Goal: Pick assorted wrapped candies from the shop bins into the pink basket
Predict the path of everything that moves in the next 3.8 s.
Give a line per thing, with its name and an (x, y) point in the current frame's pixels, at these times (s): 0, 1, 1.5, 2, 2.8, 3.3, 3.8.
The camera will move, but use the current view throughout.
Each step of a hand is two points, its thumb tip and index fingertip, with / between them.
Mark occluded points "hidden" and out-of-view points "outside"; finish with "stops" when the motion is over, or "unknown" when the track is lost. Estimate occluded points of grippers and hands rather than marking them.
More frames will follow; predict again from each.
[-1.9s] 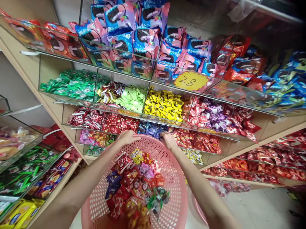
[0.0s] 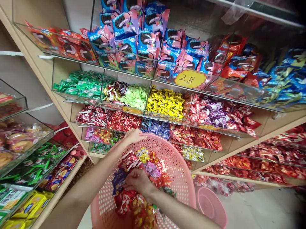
pink perforated basket: (142, 188) (143, 189) (145, 190) (152, 191) (151, 184) (151, 179) (153, 176)
left hand: (148, 136)/(140, 139) (151, 137)/(143, 138) (157, 138)/(149, 139) (167, 143)/(158, 143) (161, 139)/(153, 140) stops

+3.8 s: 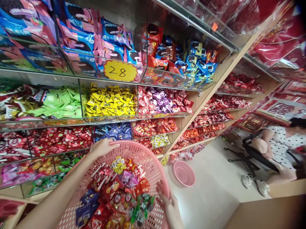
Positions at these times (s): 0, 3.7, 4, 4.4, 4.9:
pink perforated basket: (116, 193) (147, 185) (149, 185) (151, 181) (149, 185)
handful of yellow-and-white wrapped candies: hidden (164, 144) (170, 146) (169, 137) (134, 158)
left hand: (120, 145)/(111, 149) (125, 148)/(116, 153) (126, 144)/(119, 151) (133, 139)/(125, 148) (131, 139)/(123, 147)
right hand: (160, 191)/(160, 184) (164, 145)/(163, 145) (168, 143)/(168, 144) (170, 139)/(167, 138) (135, 155)/(131, 153)

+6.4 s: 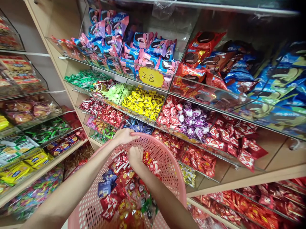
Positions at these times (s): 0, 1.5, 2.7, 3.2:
pink perforated basket: (127, 188) (128, 186) (128, 182) (125, 189)
left hand: (141, 136)/(133, 138) (141, 135)/(134, 137) (136, 134)/(130, 136) (132, 137)/(126, 138)
right hand: (132, 151)/(130, 152) (144, 150)/(139, 150) (182, 186)/(182, 180) (177, 195)/(179, 187)

